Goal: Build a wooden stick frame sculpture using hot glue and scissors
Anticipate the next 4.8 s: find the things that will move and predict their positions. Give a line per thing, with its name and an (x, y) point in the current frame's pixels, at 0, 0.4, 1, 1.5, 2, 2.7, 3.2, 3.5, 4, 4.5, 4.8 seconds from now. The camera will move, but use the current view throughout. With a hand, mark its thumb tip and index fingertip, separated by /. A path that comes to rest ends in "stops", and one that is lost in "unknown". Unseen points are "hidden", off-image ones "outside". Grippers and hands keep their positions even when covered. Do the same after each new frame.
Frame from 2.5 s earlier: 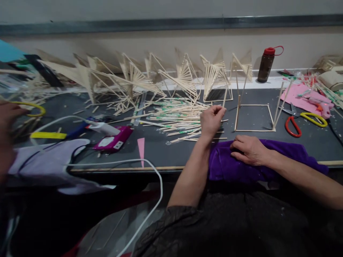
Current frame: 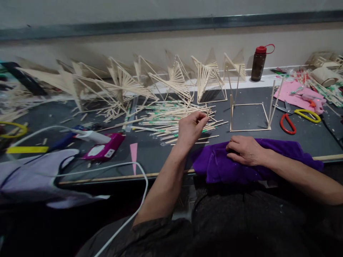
short wooden stick: (206, 116) (201, 120) (207, 124) (215, 113) (223, 106) (229, 108) (232, 104) (239, 106) (241, 108) (235, 112) (233, 113)
left hand: (207, 118)/(207, 121) (203, 109)/(200, 113) (211, 121)/(207, 118) (216, 106)/(215, 106) (227, 108)/(225, 102) (231, 108)/(233, 104) (236, 109)/(236, 108) (230, 106)/(231, 103) (227, 117)/(225, 113) (231, 121)/(230, 118) (231, 120)/(232, 119)
right hand: (227, 155)/(227, 152) (227, 155)/(228, 152) (227, 155)/(227, 152) (227, 155)/(227, 152) (226, 157)/(227, 152) (237, 131)/(236, 135) (235, 103)/(233, 102) (239, 99)/(238, 102) (240, 103)/(240, 106) (234, 107)/(235, 109) (233, 107)/(234, 110)

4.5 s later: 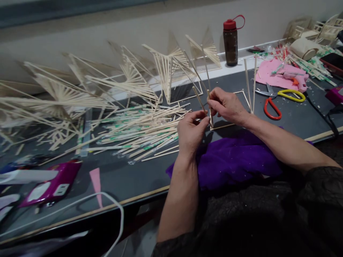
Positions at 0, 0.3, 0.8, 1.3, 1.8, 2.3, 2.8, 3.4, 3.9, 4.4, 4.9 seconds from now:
short wooden stick: (210, 108) (208, 108) (204, 107) (216, 104) (210, 125) (199, 132) (183, 146) (212, 103) (213, 104) (205, 109) (203, 108)
left hand: (209, 118)/(208, 115) (208, 118)/(209, 115) (208, 117)/(209, 116) (204, 118)/(203, 113) (168, 150)/(173, 146) (175, 150)/(178, 153) (154, 129)/(153, 126) (196, 122)/(197, 123) (206, 126)/(208, 121) (208, 124)/(209, 120) (207, 125)/(210, 123)
right hand: (207, 101)/(209, 104) (206, 102)/(207, 105) (204, 104)/(204, 109) (213, 95)/(217, 100) (206, 120)/(211, 124) (200, 134)/(198, 137) (191, 142)/(185, 143) (218, 108)/(216, 111) (215, 111)/(216, 114) (211, 115)/(209, 117) (211, 116)/(209, 119)

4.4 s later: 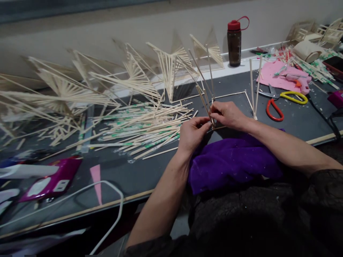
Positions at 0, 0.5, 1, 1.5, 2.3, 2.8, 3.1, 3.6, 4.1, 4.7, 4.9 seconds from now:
short wooden stick: (208, 109) (206, 108) (205, 106) (210, 105) (212, 125) (213, 126) (188, 154) (179, 126) (239, 76) (220, 99) (216, 103)
short wooden stick: hidden hidden hidden hidden (188, 143) (180, 143) (154, 136) (180, 128) (239, 81) (220, 101) (216, 105)
wooden frame strut stick: (204, 106) (202, 105) (201, 103) (203, 106) (216, 109) (216, 109) (216, 109) (216, 109) (216, 109) (209, 107) (206, 108)
left hand: (211, 124)/(211, 120) (210, 124)/(213, 122) (208, 124)/(212, 123) (211, 124)/(213, 123) (171, 151)/(174, 149) (181, 147)/(180, 153) (162, 145)/(162, 143) (180, 155)/(183, 153) (209, 117)/(208, 112) (212, 117)/(212, 116) (211, 118)/(211, 117)
right hand: (213, 115)/(212, 117) (213, 116)/(211, 118) (211, 117)/(211, 121) (213, 112)/(213, 117) (213, 123)/(214, 126) (212, 127)/(213, 129) (195, 144)/(196, 145) (176, 140)/(174, 141) (233, 81)/(234, 89) (218, 101)/(220, 107) (215, 107)/(215, 112)

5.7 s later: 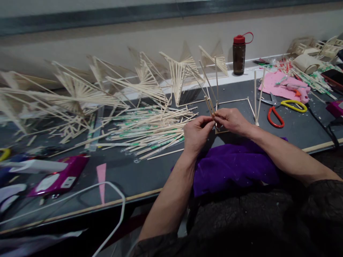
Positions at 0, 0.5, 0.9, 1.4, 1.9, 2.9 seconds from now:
short wooden stick: (213, 112) (211, 111) (225, 103) (224, 107) (195, 162) (189, 170)
short wooden stick: hidden hidden (227, 104) (226, 108) (190, 149) (190, 149)
wooden frame strut stick: (210, 112) (209, 111) (213, 113) (216, 112) stops
left hand: (214, 122)/(215, 121) (213, 122)/(214, 120) (215, 123)/(216, 121) (210, 129)/(213, 128) (153, 164)/(157, 162) (146, 171)/(152, 166)
right hand: (213, 118)/(215, 125) (212, 119)/(213, 125) (223, 107)/(225, 113) (222, 112)/(226, 119) (200, 159)/(209, 157) (197, 162)/(200, 161)

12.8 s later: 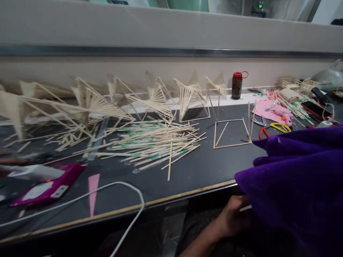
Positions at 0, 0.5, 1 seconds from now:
purple cloth: (297, 186) (229, 174) (233, 175)
short wooden stick: (245, 208) (209, 168) (215, 176)
left hand: (254, 224)/(253, 214) (199, 174)/(203, 159) (202, 168)/(211, 165)

